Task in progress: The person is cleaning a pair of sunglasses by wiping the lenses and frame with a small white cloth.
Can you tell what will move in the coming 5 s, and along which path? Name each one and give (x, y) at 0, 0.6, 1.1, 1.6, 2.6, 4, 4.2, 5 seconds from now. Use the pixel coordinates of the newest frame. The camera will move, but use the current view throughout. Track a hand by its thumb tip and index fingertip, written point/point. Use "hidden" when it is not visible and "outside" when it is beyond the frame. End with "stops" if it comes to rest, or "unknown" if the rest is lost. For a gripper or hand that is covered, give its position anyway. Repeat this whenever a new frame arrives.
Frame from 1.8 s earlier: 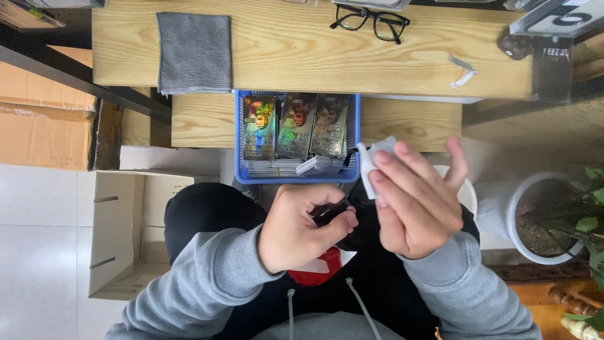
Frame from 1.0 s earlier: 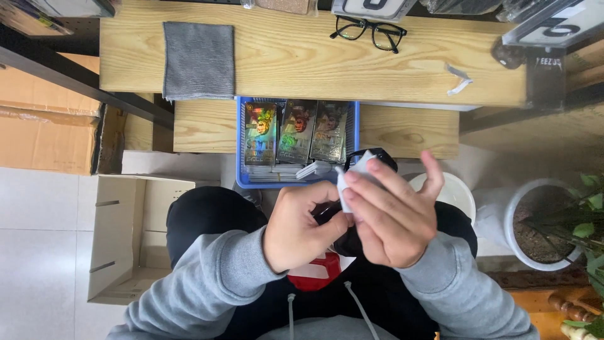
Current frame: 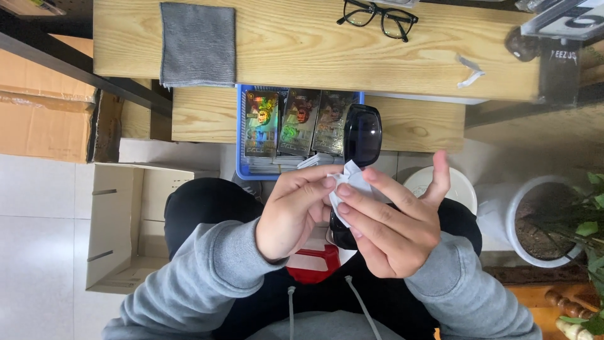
black sunglasses: (355, 165) (342, 160) (355, 167) (329, 148) (320, 171) (304, 185) (306, 195) (293, 174)
small white cleaning cloth: (347, 183) (338, 209) (380, 196) (341, 201) (361, 195) (361, 195) (357, 196) (357, 204)
left hand: (333, 182)/(353, 168) (329, 180)/(352, 161) (350, 194)/(362, 167) (321, 169)/(326, 144) (348, 196)/(343, 185) (313, 196)/(316, 177) (330, 208)/(321, 179) (300, 187)/(311, 172)
right hand: (361, 221)/(340, 211) (364, 244)/(339, 231) (407, 180)/(392, 174) (364, 217)/(356, 200) (360, 209)/(362, 199) (356, 203)/(363, 198) (350, 212)/(357, 205) (357, 220)/(361, 215)

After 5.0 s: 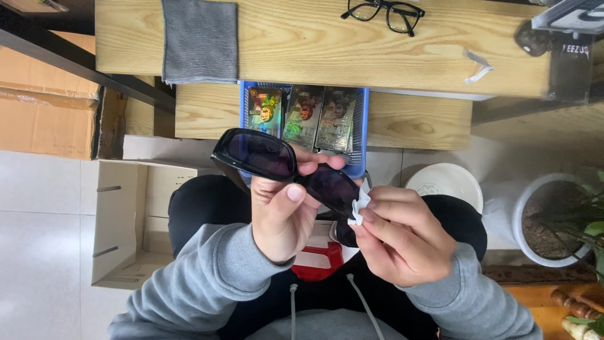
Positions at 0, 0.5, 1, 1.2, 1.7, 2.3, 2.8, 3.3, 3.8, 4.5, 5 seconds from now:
black sunglasses: (294, 172) (313, 157) (340, 163) (353, 170) (330, 155) (351, 166) (356, 167) (346, 184) (332, 191) (361, 175) (360, 163)
small white cleaning cloth: (360, 203) (346, 196) (364, 197) (367, 189) (347, 206) (364, 185) (371, 183) (361, 203) (338, 216) (353, 203) (403, 151)
left hand: (301, 186)/(312, 171) (302, 172)/(330, 164) (326, 176)/(353, 168) (345, 182)/(360, 178) (320, 160)/(341, 156) (334, 175)/(347, 175) (337, 174)/(355, 169) (317, 157)/(320, 111) (307, 179)/(330, 134) (346, 185)/(363, 180) (348, 176)/(365, 171)
right hand: (359, 220)/(364, 214) (352, 203)/(354, 198) (367, 198)/(364, 193) (370, 186)/(367, 177) (344, 207)/(342, 205) (362, 187)/(365, 179) (367, 187)/(370, 179) (358, 210)/(360, 201) (338, 220)/(340, 217) (354, 193)/(348, 184) (411, 152)/(407, 142)

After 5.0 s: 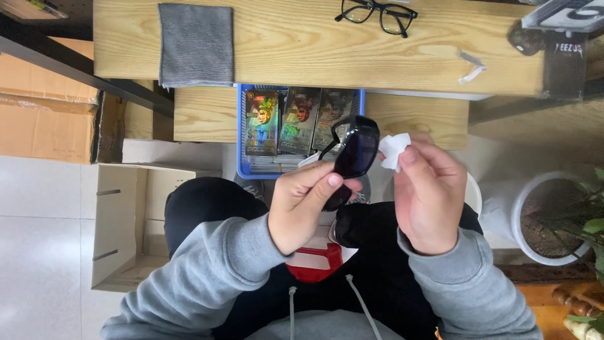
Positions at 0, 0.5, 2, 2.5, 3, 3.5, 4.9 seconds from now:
black sunglasses: (351, 162) (350, 162) (351, 166) (354, 167) (354, 164) (350, 162) (323, 140)
small white cleaning cloth: (394, 150) (364, 173) (368, 168) (367, 162) (356, 172) (362, 171) (353, 184)
left hand: (340, 176)/(356, 171) (340, 176)/(357, 163) (348, 186)/(342, 181) (357, 174)/(351, 174) (345, 176)/(344, 174) (349, 175)/(345, 173) (351, 185)/(343, 165)
right hand: (402, 151)/(398, 142) (364, 166)/(361, 168) (365, 172)/(359, 178) (373, 166)/(372, 173) (369, 168)/(366, 162) (361, 177)/(377, 160) (366, 176)/(367, 160)

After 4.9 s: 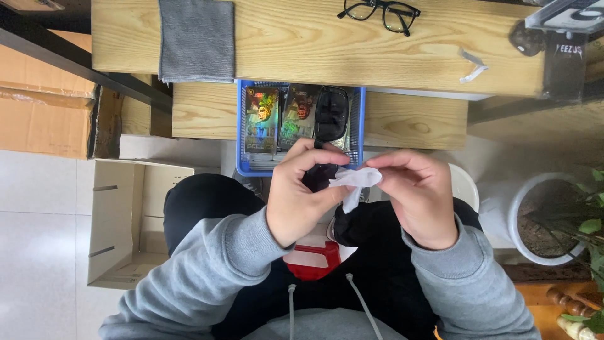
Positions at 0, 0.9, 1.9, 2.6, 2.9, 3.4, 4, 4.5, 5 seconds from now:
black sunglasses: (327, 137) (330, 136) (331, 140) (349, 183) (353, 182) (361, 189) (365, 177) (359, 176) (355, 184)
small white cleaning cloth: (356, 182) (349, 171) (375, 164) (366, 155) (376, 148) (389, 151) (389, 152) (385, 156) (382, 161)
left hand: (354, 183)/(347, 162) (348, 176)/(338, 178) (357, 187)/(328, 167) (347, 204)/(338, 129) (349, 201)/(341, 134) (354, 206)/(351, 146) (332, 191)/(364, 160) (336, 201)/(349, 148) (345, 200)/(355, 149)
right hand: (369, 174)/(371, 158) (377, 169)/(379, 151) (386, 166)/(390, 155) (381, 178)/(353, 163) (380, 179)/(360, 157) (401, 172)/(374, 160) (399, 171)/(372, 164) (372, 200)/(346, 186) (380, 194)/(363, 170)

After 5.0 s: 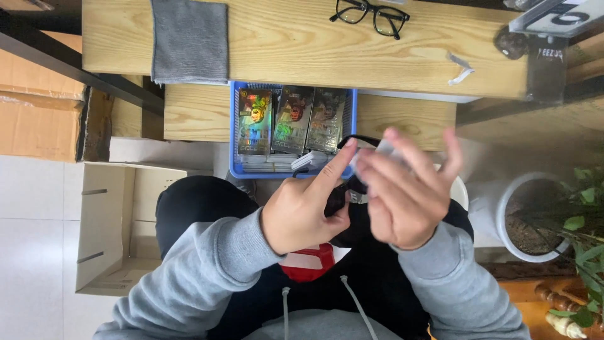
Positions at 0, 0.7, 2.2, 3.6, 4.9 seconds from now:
black sunglasses: (349, 182) (343, 191) (349, 188) (352, 197) (351, 196)
small white cleaning cloth: (376, 159) (368, 166) (378, 162) (368, 197) (394, 182)
left hand: (340, 199)/(350, 148) (338, 208)/(345, 140) (339, 199)/(354, 152) (337, 204)/(371, 168) (333, 209)/(356, 141)
right hand: (374, 191)/(357, 168) (370, 206)/(346, 181) (380, 191)/(358, 177) (386, 184)/(371, 199) (412, 173)/(397, 179)

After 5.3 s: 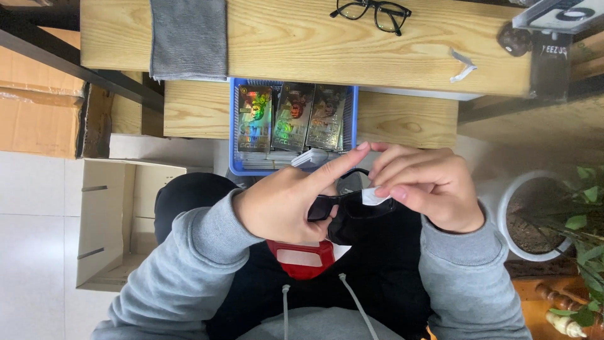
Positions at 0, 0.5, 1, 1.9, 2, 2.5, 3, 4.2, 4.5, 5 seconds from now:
black sunglasses: (345, 203) (336, 204) (344, 190) (335, 180) (336, 180) (345, 184) (345, 185) (342, 185) (344, 183) (341, 170)
small white cleaning cloth: (376, 196) (351, 199) (392, 178) (373, 187) (369, 188) (376, 163) (373, 157) (364, 161) (377, 164) (403, 160)
left hand: (330, 212)/(359, 149) (328, 217)/(362, 155) (324, 196)/(351, 148) (318, 160)/(330, 159) (315, 160)/(329, 160) (334, 183)/(340, 179) (329, 186)/(336, 185) (327, 188)/(340, 184) (333, 194)/(340, 190) (325, 178)/(334, 176)
right hand: (390, 192)/(376, 195) (363, 200)/(355, 202) (409, 177)/(396, 177) (405, 187)/(382, 184) (387, 201)/(377, 186) (387, 175)/(392, 164) (379, 194)/(376, 169) (387, 196)/(368, 162) (384, 193)/(374, 183) (395, 175)/(413, 154)

